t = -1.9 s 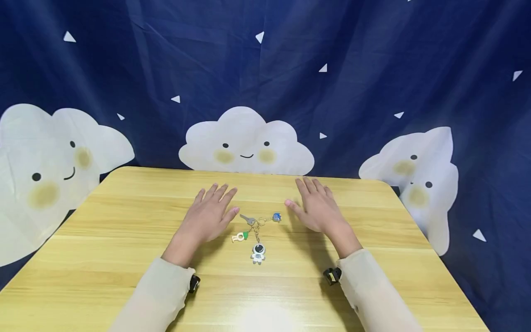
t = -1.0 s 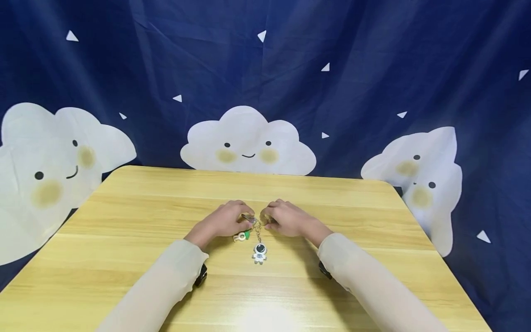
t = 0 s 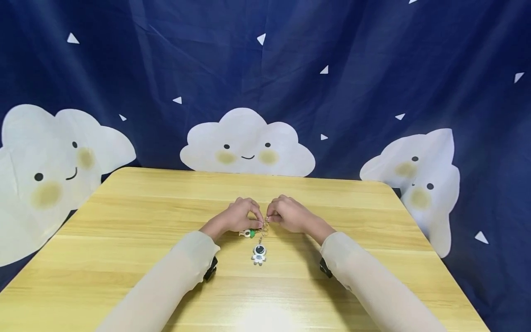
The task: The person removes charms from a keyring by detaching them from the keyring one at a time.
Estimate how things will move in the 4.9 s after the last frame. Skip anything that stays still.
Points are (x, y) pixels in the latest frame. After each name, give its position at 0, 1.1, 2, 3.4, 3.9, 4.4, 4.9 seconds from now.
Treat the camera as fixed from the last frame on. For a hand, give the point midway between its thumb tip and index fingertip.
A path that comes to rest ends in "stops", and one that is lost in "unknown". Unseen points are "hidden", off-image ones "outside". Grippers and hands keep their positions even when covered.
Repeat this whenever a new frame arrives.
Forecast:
keyring with key, astronaut and green charms: (258, 239) (260, 200) (261, 187) (261, 192) stops
blue charm with small ring: hidden (270, 201) (268, 192) (262, 201) (260, 197) (260, 199) (268, 193)
left hand: (261, 227) (259, 190) (259, 173) (260, 174) (257, 172) stops
right hand: (266, 220) (271, 193) (267, 189) (260, 191) (262, 187) (261, 185) (267, 182)

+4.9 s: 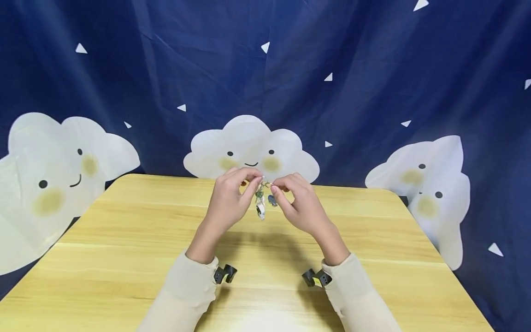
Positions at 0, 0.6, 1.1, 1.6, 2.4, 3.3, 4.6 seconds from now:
keyring with key, astronaut and green charms: (261, 198) (263, 202) (265, 206) (267, 206) (271, 202) (272, 205) (275, 203)
blue charm with small ring: (272, 200) (273, 200) (274, 203) (277, 203) (280, 200) (282, 202) (285, 198)
left hand: (260, 178) (261, 183) (261, 188) (263, 187) (269, 183) (272, 186) (278, 190)
right hand: (271, 190) (276, 188) (277, 187) (282, 185) (282, 181) stops

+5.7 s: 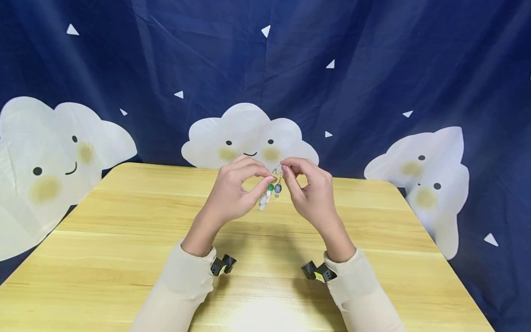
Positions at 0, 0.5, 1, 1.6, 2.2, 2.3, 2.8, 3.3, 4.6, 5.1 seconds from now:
left hand: (270, 178) (272, 179) (271, 178) (265, 174) (262, 173) (263, 171) (264, 168) (265, 171) (261, 167) (265, 171)

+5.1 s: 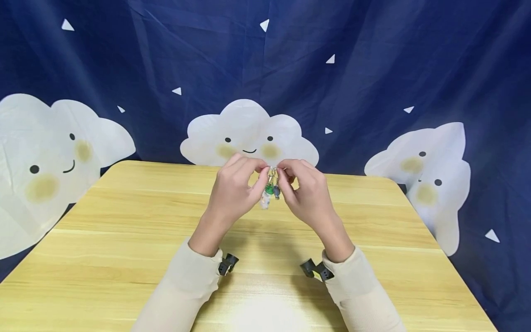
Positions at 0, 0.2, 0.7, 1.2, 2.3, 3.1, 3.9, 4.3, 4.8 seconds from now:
keyring with key, astronaut and green charms: (269, 189) (272, 190) (269, 189) (267, 189) (265, 190) (261, 187) stops
blue charm with small ring: (277, 192) (279, 194) (276, 192) (275, 192) (275, 191) (282, 187) (284, 194) (279, 211) (278, 213)
left hand: (264, 169) (266, 170) (265, 168) (262, 168) (262, 168) (257, 165) (255, 164) stops
right hand: (278, 170) (278, 170) (277, 170) (277, 170) (278, 169) (287, 164) (284, 177) (281, 196) (283, 200)

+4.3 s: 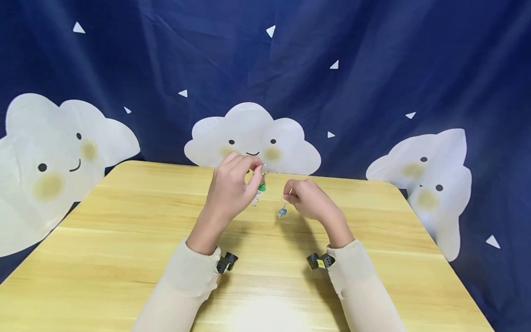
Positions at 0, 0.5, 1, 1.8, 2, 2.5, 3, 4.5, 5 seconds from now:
keyring with key, astronaut and green charms: (261, 186) (262, 187) (261, 188) (262, 188) (263, 188) (263, 189) (263, 189) (273, 191) (279, 192)
left hand: (259, 166) (258, 167) (258, 167) (258, 169) (259, 170) (259, 170) (259, 169) (270, 176) (275, 176)
right hand: (284, 198) (285, 202) (287, 194) (287, 192) (288, 193) (292, 186) (285, 180) (279, 179) (284, 177)

